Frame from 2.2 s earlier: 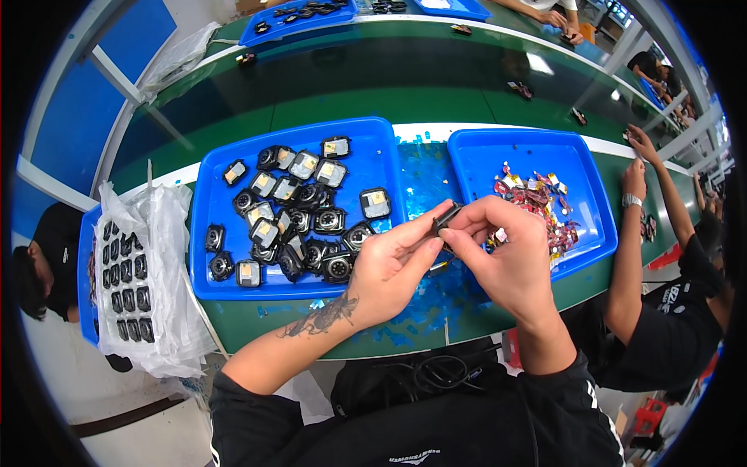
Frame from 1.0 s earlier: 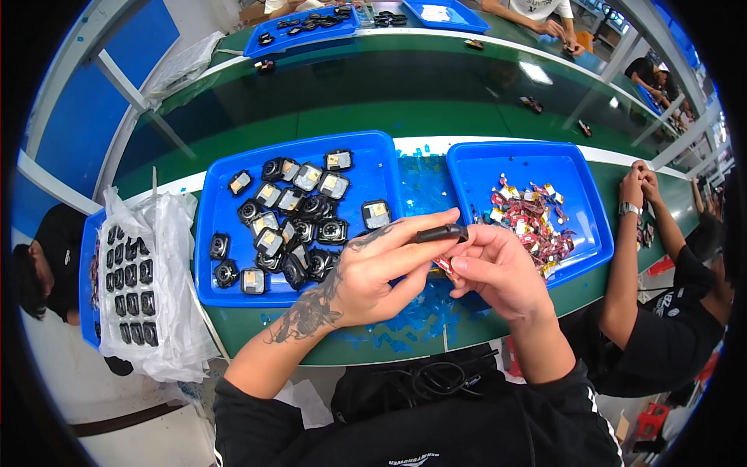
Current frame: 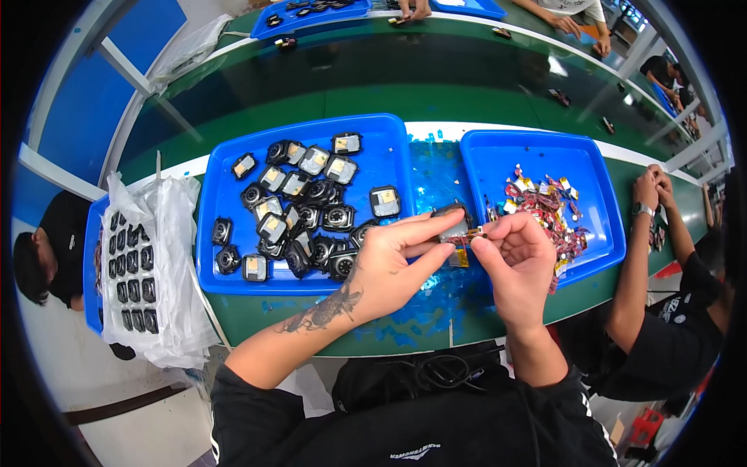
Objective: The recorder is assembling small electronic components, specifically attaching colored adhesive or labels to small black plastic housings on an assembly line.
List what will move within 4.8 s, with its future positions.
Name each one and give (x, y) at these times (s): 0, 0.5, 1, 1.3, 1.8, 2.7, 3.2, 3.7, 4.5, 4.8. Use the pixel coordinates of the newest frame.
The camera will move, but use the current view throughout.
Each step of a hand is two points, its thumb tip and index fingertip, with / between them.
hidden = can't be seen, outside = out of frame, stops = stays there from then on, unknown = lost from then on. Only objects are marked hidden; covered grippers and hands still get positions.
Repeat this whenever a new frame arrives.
black plastic watch housing: (453, 218) (460, 225) (433, 212) (458, 98) (486, 98) stops
red circuit board with battery: (463, 238) (464, 237) (415, 233) (447, 101) (511, 106) stops
black plastic watch housing: (341, 169) (341, 169) (341, 169) (345, 159) (353, 141) (416, 215) (407, 209) (435, 223) (419, 205) (436, 223)
red circuit board with battery: hidden hidden hidden hidden hidden (567, 191) (573, 188) (459, 242) (446, 213) (456, 232)
left hand: (446, 249)/(459, 212) (449, 246)/(463, 212) (449, 232)/(431, 176) (368, 175)/(358, 141) (369, 186)/(370, 139) (419, 213)/(424, 207) (424, 213)/(433, 196) (450, 265)/(449, 251) (442, 230)/(447, 218) (449, 248)/(458, 241)
right hand: (474, 241)/(491, 233) (469, 240)/(496, 225) (464, 220)/(466, 177) (458, 102)/(467, 89) (446, 129)/(446, 116) (570, 200)/(572, 192) (584, 189)/(583, 189) (456, 237)/(466, 232) (466, 250)/(478, 247) (471, 230)/(466, 216)

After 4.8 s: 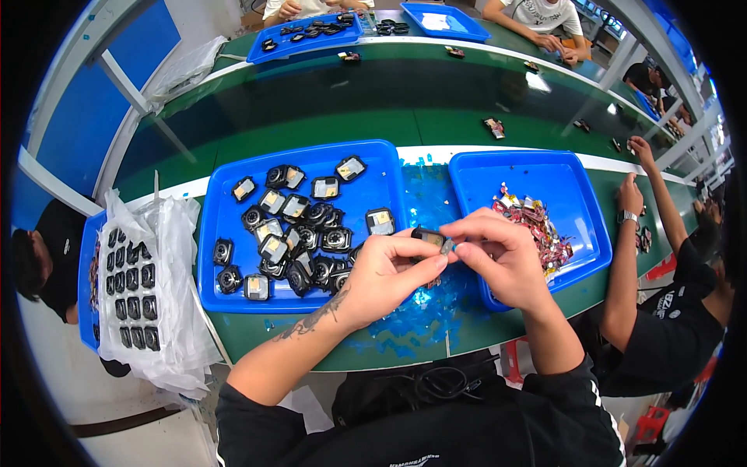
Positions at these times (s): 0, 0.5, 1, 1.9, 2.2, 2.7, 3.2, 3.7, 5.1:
black plastic watch housing: (430, 239) (425, 233) (418, 223) (450, 235) (455, 239) (473, 254) (455, 232) (453, 251) (454, 130)
red circuit board with battery: (448, 248) (451, 264) (446, 245) (451, 255) (457, 256) (461, 279) (472, 265) (465, 262) (442, 127)
left hand: (442, 263)/(450, 256) (426, 240)/(430, 203) (417, 235)/(422, 206) (441, 261)/(447, 219) (441, 264)/(446, 223) (436, 274)/(448, 235) (430, 262)/(452, 237) (446, 275)/(451, 264) (382, 231)/(372, 212)
right hand: (462, 245)/(457, 232) (468, 246)/(474, 238) (467, 253)/(470, 243) (453, 250)/(454, 241) (451, 255)/(459, 250) (450, 265)/(481, 234) (463, 265)/(465, 253) (469, 271)/(471, 257) (438, 138)/(452, 120)

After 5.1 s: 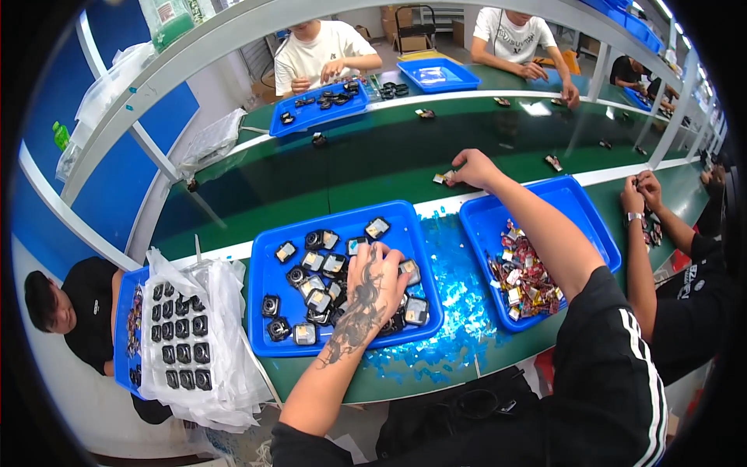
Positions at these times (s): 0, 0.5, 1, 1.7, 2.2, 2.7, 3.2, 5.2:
black plastic watch housing: (455, 177) (475, 174) stops
red circuit board with battery: (445, 177) (472, 173) stops
black plastic watch housing: (409, 272) (410, 269) (422, 267) (447, 278) (450, 283) (442, 281) (438, 276) (450, 262)
red circuit board with battery: hidden hidden hidden (470, 291) (472, 290) (464, 283) (458, 275) (459, 287)
left hand: (407, 274)/(396, 258) (411, 257)/(409, 250) (424, 265)/(422, 240) (470, 306)/(470, 293) (470, 304)/(468, 297) (461, 293)/(462, 288) (455, 284)/(456, 278) (435, 274)/(434, 239)
right hand: (446, 185)/(456, 166) (558, 225)/(556, 220) (559, 236)/(560, 220) (475, 284)/(479, 271) (472, 287)/(480, 283) (482, 277)/(481, 265) (480, 273)/(477, 262) (475, 284)/(476, 262)

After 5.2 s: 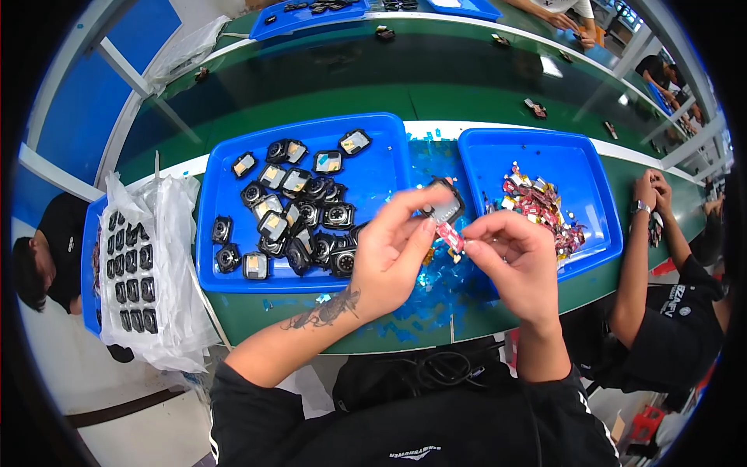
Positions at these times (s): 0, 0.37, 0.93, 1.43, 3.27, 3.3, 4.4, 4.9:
black plastic watch housing: (442, 203) (448, 222) (449, 214) (454, 220) (522, 91) stops
red circuit board with battery: (451, 238) (464, 249) (457, 235) (458, 238) (516, 88) stops
black plastic watch housing: (355, 142) (355, 142) (355, 142) (355, 142) (391, 197) (391, 198) (410, 208) (408, 214)
left hand: (423, 217)/(428, 172) (443, 253)/(458, 231) (447, 251)/(462, 219) (449, 253)/(465, 215) (383, 183)/(400, 177) (387, 185)/(403, 179) (436, 224)/(445, 210) (432, 226)/(442, 215)
right hand: (471, 239)/(477, 211) (476, 241)/(477, 237) (462, 240)/(482, 222) (464, 241)/(489, 231) (545, 167)/(548, 162) (555, 176)/(557, 172) (557, 174)/(557, 162) (591, 206)/(592, 200)

